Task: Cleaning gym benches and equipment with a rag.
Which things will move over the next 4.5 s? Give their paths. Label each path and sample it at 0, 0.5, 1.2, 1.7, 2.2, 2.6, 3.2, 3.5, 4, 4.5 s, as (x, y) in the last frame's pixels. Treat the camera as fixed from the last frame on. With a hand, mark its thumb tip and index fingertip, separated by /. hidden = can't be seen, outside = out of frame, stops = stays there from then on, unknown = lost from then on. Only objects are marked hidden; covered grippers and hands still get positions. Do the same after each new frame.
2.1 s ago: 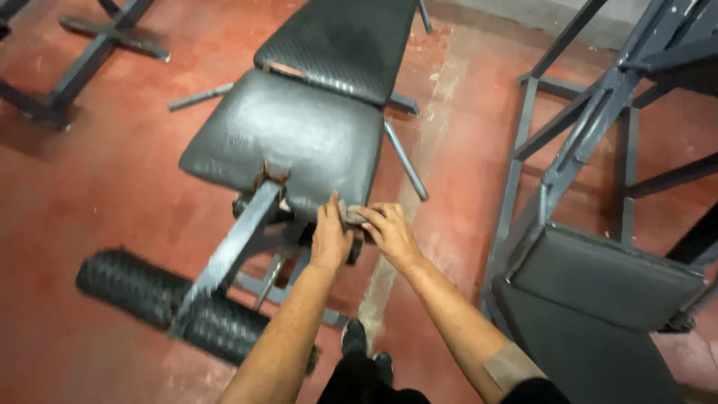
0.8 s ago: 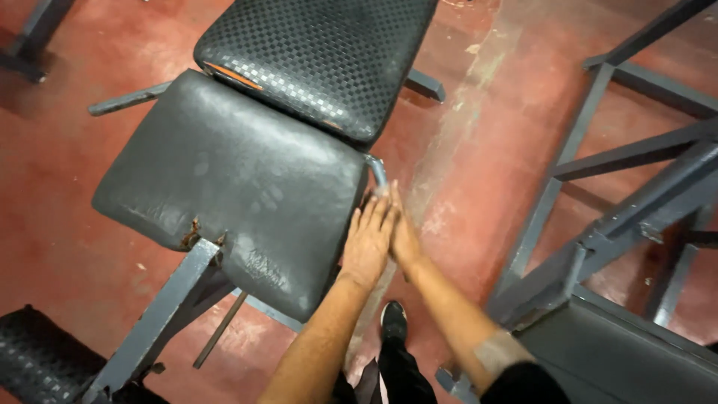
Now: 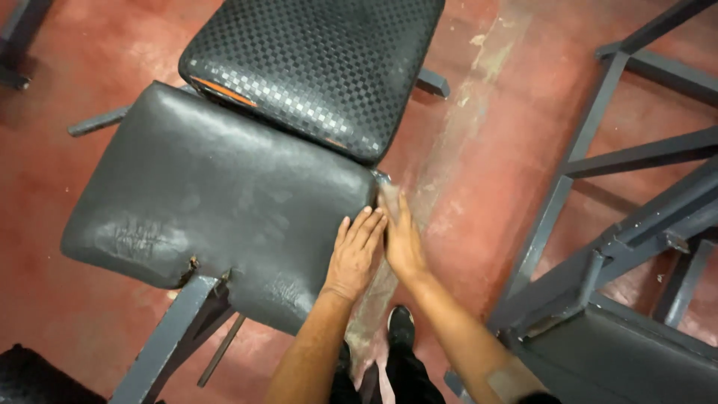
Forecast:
grey cleaning rag: (388, 200) (391, 208) (400, 252) (405, 280) (399, 305) (381, 327) outside outside outside hidden
left hand: (375, 243)/(384, 213) (371, 242)/(383, 211) (421, 273)/(405, 244) (412, 290)/(395, 272) (404, 317)/(392, 304) (380, 340)/(377, 310) outside/(379, 397) outside outside outside
right hand: (390, 222)/(383, 195) (400, 214)/(401, 200) (413, 268)/(411, 248) (417, 297)/(419, 272) (408, 321)/(414, 298) (383, 361)/(393, 334) outside outside outside outside

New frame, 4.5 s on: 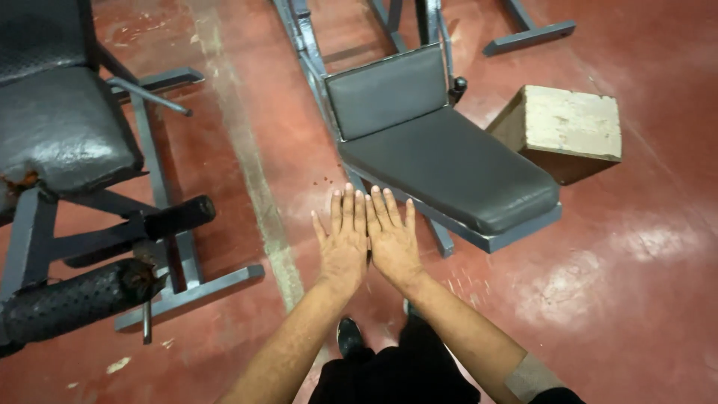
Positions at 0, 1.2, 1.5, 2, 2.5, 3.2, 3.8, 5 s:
grey cleaning rag: hidden (490, 236) (491, 235) (497, 241) (500, 231) (472, 237) (465, 227) (464, 246)
left hand: (366, 237)/(359, 195) (502, 272)/(489, 230) (508, 279)/(488, 232) (521, 274)/(488, 231) (509, 253)/(491, 231) (466, 256)/(461, 246) (466, 241)/(444, 231) (440, 237)/(422, 229)
right hand: (373, 231)/(370, 196) (504, 256)/(497, 226) (498, 256)/(493, 233) (502, 243)/(495, 236) (519, 241)/(504, 230) (470, 249)/(459, 242) (461, 254)/(454, 242) (457, 288)/(443, 269)

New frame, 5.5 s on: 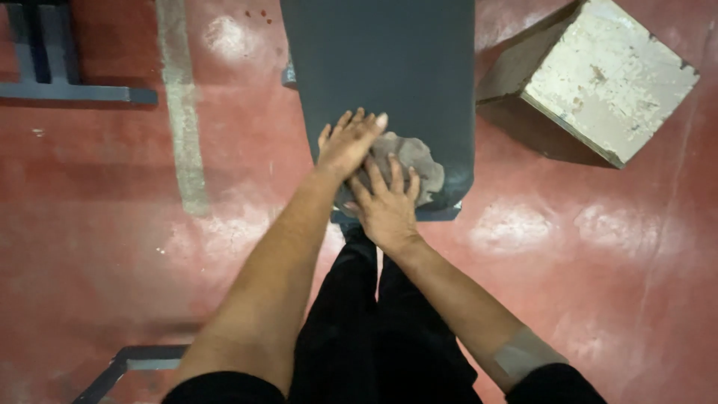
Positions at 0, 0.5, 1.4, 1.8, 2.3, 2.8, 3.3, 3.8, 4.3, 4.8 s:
grey cleaning rag: (402, 171) (402, 185) (414, 174) (410, 155) (398, 144) (390, 117) (385, 123) (407, 145) (437, 151) (441, 148)
left hand: (384, 124)/(370, 113) (394, 135)/(369, 114) (377, 132)/(364, 116) (362, 131)/(364, 112) (365, 124)/(354, 100) (385, 129)/(361, 102) (379, 139)/(360, 114) (400, 142)/(362, 118) (397, 147)/(365, 126) (396, 142)/(374, 110)
right hand: (350, 206)/(350, 176) (370, 213)/(352, 202) (385, 201)/(376, 171) (376, 160)/(379, 127) (359, 154)/(354, 126) (355, 146)/(346, 108) (351, 142)/(344, 116) (374, 160)/(372, 134) (407, 152)/(421, 120) (411, 152)/(424, 124)

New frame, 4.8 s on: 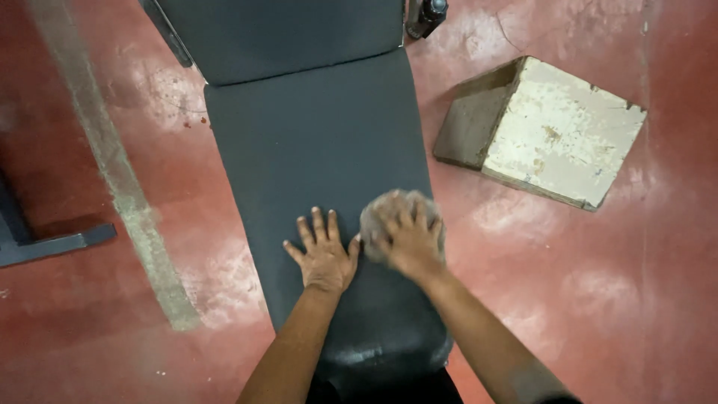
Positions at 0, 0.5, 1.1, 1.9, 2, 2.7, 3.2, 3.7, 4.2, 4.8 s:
grey cleaning rag: (401, 227) (401, 214) (389, 179) (319, 202) (319, 212) (303, 227) (296, 256) (294, 259) (282, 226) (286, 261)
left hand: (359, 239)/(331, 214) (354, 236)/(336, 209) (351, 230)/(324, 207) (329, 216)/(303, 196) (334, 220)/(315, 195) (341, 230)/(317, 202) (324, 266)/(311, 235) (324, 264)/(308, 238) (309, 233)/(294, 211) (312, 268)/(295, 241)
right hand: (375, 240)/(379, 209) (381, 216)/(397, 187) (358, 188)/(363, 158) (297, 230)/(287, 198) (302, 230)/(293, 200) (344, 203)/(361, 176) (327, 234)/(317, 213) (329, 223)/(322, 201) (325, 225)/(325, 207) (329, 221)/(325, 193)

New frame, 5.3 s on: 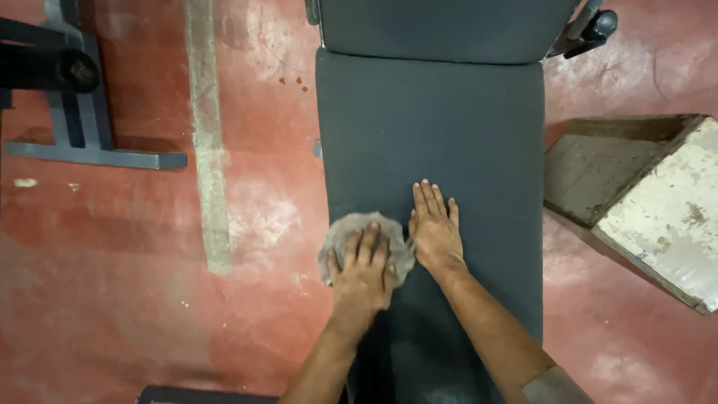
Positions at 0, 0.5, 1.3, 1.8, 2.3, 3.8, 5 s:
grey cleaning rag: (366, 249) (369, 220) (419, 197) (450, 179) (458, 163) (402, 203) (431, 184)
left hand: (390, 270)/(382, 234) (396, 238)/(385, 207) (400, 212)/(376, 190) (399, 222)/(377, 195) (391, 224)/(377, 196) (379, 220)/(364, 190) (407, 202)/(405, 176)
right hand: (416, 213)/(420, 187) (420, 216)/(421, 188) (407, 215)/(407, 189) (426, 191)/(444, 161) (438, 168)/(451, 147) (387, 223)/(383, 202) (428, 202)/(430, 176)

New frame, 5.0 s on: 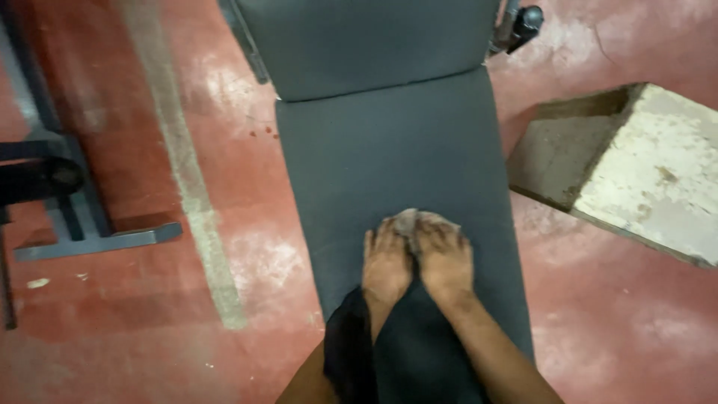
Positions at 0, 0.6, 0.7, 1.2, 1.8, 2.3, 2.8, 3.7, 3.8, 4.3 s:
grey cleaning rag: (424, 229) (441, 198) (440, 189) (441, 168) (433, 151) (412, 158) (405, 178) (405, 192) (406, 180) (408, 157)
left hand: (406, 251)/(399, 226) (424, 228)/(416, 203) (426, 226)/(419, 200) (436, 214)/(427, 188) (440, 214)/(425, 185) (437, 194)/(414, 177) (425, 185)/(402, 164) (422, 194)/(409, 168) (421, 188)/(409, 160) (422, 162)/(409, 139)
right hand: (426, 247)/(422, 222) (438, 213)/(439, 193) (436, 202)/(436, 183) (429, 182)/(438, 159) (424, 160)/(424, 140) (404, 172)/(400, 151) (394, 192)/(393, 171) (434, 188)/(437, 163) (433, 183)/(441, 157) (437, 192)/(437, 163)

